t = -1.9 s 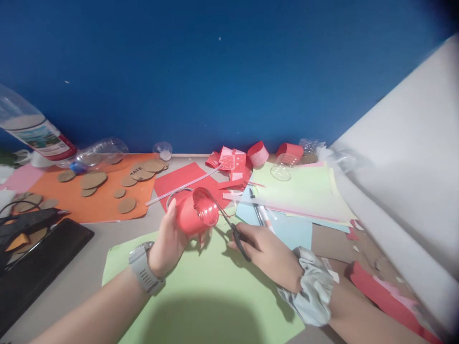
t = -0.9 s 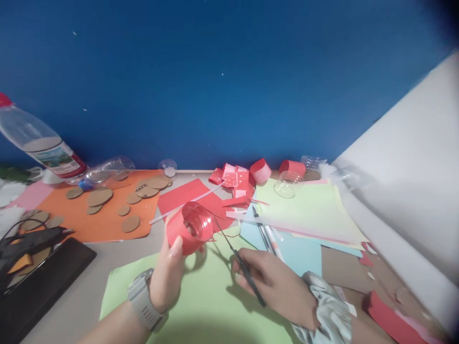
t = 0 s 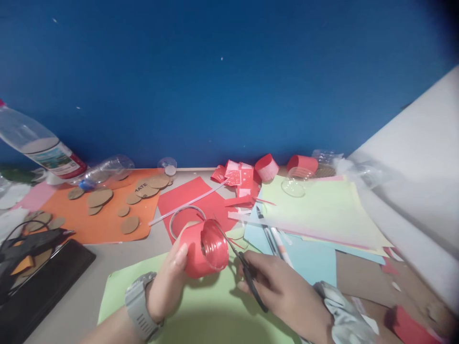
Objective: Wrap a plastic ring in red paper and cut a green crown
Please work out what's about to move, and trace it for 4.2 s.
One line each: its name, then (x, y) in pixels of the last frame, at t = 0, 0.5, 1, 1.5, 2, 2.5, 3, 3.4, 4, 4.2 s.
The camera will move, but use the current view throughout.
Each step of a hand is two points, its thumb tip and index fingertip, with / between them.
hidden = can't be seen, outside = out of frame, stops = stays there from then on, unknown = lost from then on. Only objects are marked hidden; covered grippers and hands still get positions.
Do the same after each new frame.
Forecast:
plastic ring wrapped in red paper: (204, 248) (200, 245) (194, 236) (202, 248) (201, 244) (200, 244) (202, 248) (209, 248) (204, 246) (205, 246)
left hand: (184, 239)/(204, 229) (179, 229)/(202, 229) (179, 240)/(206, 254) (190, 247)/(206, 261) (189, 243)/(213, 249) (189, 240)/(207, 263) (190, 246)/(211, 269) (196, 243)/(217, 239) (191, 239)/(215, 239) (191, 241)/(210, 235)
right hand: (238, 279)/(253, 285) (247, 274)/(255, 282) (244, 272)/(256, 283) (236, 282)/(252, 286) (245, 276)/(255, 284) (246, 276)/(254, 284) (238, 279)/(244, 280) (242, 273)/(253, 282) (244, 270)/(255, 282) (239, 275)/(252, 283)

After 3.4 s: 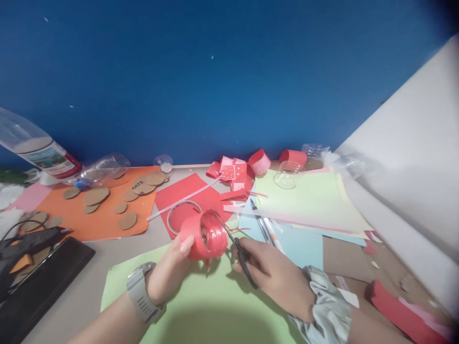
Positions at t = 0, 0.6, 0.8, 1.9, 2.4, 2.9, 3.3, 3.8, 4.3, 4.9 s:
plastic ring wrapped in red paper: (204, 236) (200, 235) (201, 235) (198, 240) (200, 237) (200, 238) (194, 235) (206, 243) (204, 243) (187, 229)
left hand: (192, 232)/(213, 229) (187, 229)/(211, 229) (188, 231)/(206, 225) (181, 225)/(204, 235) (187, 229)/(206, 231) (186, 228)/(203, 232) (182, 226)/(203, 230) (195, 234)/(214, 249) (190, 233)/(209, 241) (172, 222)/(188, 227)
right hand: (237, 260)/(247, 267) (238, 257)/(248, 266) (234, 261)/(246, 268) (239, 258)/(248, 267) (233, 263)/(246, 269) (236, 259)/(248, 267) (232, 268)/(242, 266) (232, 264)/(246, 267) (233, 267)/(246, 268) (238, 262)/(245, 270)

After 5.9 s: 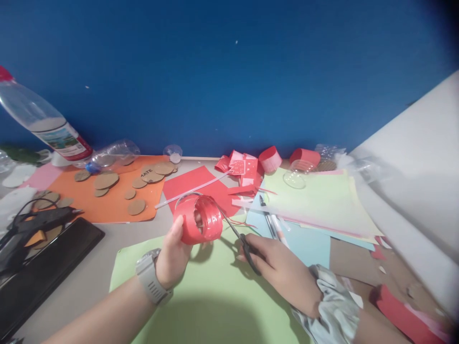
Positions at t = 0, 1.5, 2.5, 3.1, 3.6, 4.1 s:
plastic ring wrapped in red paper: (199, 220) (201, 221) (204, 222) (205, 223) (210, 228) (216, 240)
left hand: (184, 212)/(200, 212) (187, 210)/(204, 217) (191, 212)/(207, 225) (191, 212)/(207, 214) (199, 214)/(213, 225) (204, 224)/(219, 220)
right hand: (246, 250)/(251, 261) (246, 252)/(251, 261) (247, 253)/(253, 261) (246, 251)/(252, 260) (238, 259)/(250, 262) (236, 269)/(254, 258)

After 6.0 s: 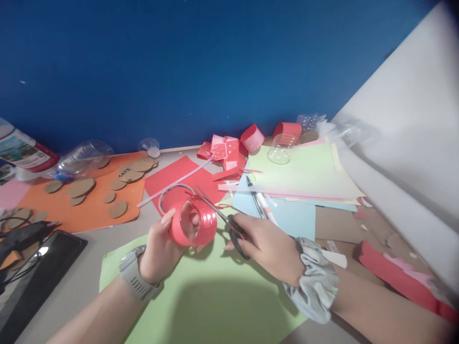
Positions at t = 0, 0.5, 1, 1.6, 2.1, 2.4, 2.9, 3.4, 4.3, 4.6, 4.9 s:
plastic ring wrapped in red paper: (194, 223) (193, 220) (193, 215) (196, 219) (192, 220) (192, 219) (191, 226) (194, 224) (188, 222) (187, 218) (184, 217)
left hand: (180, 209)/(198, 211) (175, 204)/(198, 210) (179, 211)/(197, 219) (182, 212)/(201, 212) (177, 207)/(196, 209) (176, 206)/(195, 216) (175, 209)/(187, 211) (181, 210)/(193, 213) (165, 197)/(194, 210) (167, 207)/(203, 217) (170, 210)/(194, 216)
right hand: (234, 235)/(241, 239) (237, 234)/(241, 239) (230, 234)/(242, 240) (227, 235)/(244, 240) (237, 235)/(243, 239) (234, 234)/(243, 239) (224, 246)/(244, 242) (228, 241)/(245, 242) (236, 234)/(243, 239) stops

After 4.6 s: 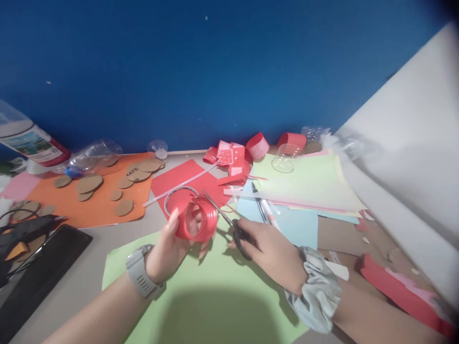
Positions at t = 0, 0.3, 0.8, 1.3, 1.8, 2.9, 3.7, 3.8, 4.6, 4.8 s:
plastic ring wrapped in red paper: (195, 219) (193, 218) (198, 221) (198, 221) (196, 222) (206, 218) (199, 235) (199, 239) (196, 237) (196, 236)
black-handled scissors: (233, 226) (233, 225) (234, 225) (234, 226) (235, 225) (254, 207) (232, 229) (232, 230) (233, 228) (235, 225)
left hand: (178, 207)/(210, 219) (180, 210)/(202, 218) (183, 208)/(208, 217) (185, 208)/(206, 217) (182, 206)/(202, 213) (195, 206)/(210, 203) (188, 204)/(202, 218) (190, 205)/(202, 221) (189, 201)/(212, 231) (190, 201)/(214, 233)
right hand: (240, 238)/(248, 242) (241, 239)/(248, 242) (235, 241)/(246, 246) (235, 238)/(246, 244) (238, 238)/(247, 244) (238, 226)/(240, 224) (228, 256)/(244, 245) (227, 256)/(247, 245) (243, 242)/(250, 245) (239, 238)/(248, 244)

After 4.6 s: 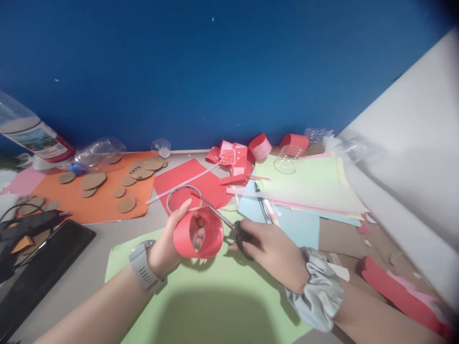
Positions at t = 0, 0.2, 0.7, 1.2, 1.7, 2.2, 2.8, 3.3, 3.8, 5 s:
plastic ring wrapped in red paper: (199, 234) (199, 233) (200, 240) (200, 245) (200, 244) (208, 224) (211, 223) (205, 222) (207, 228) (212, 219)
left hand: (192, 199)/(214, 229) (194, 199)/(216, 231) (199, 203)/(217, 234) (202, 211)/(217, 243) (201, 207)/(215, 248) (199, 236)/(218, 225) (202, 227)/(220, 221) (188, 207)/(218, 222) (189, 210)/(214, 214) (203, 215)/(217, 205)
right hand: (244, 241)/(252, 244) (241, 237)/(250, 243) (232, 253)/(250, 248) (232, 252)/(251, 247) (234, 250)/(251, 246) (233, 240)/(252, 242) (240, 233)/(253, 240) (234, 237)/(241, 241) (230, 245)/(243, 247) (236, 238)/(235, 238)

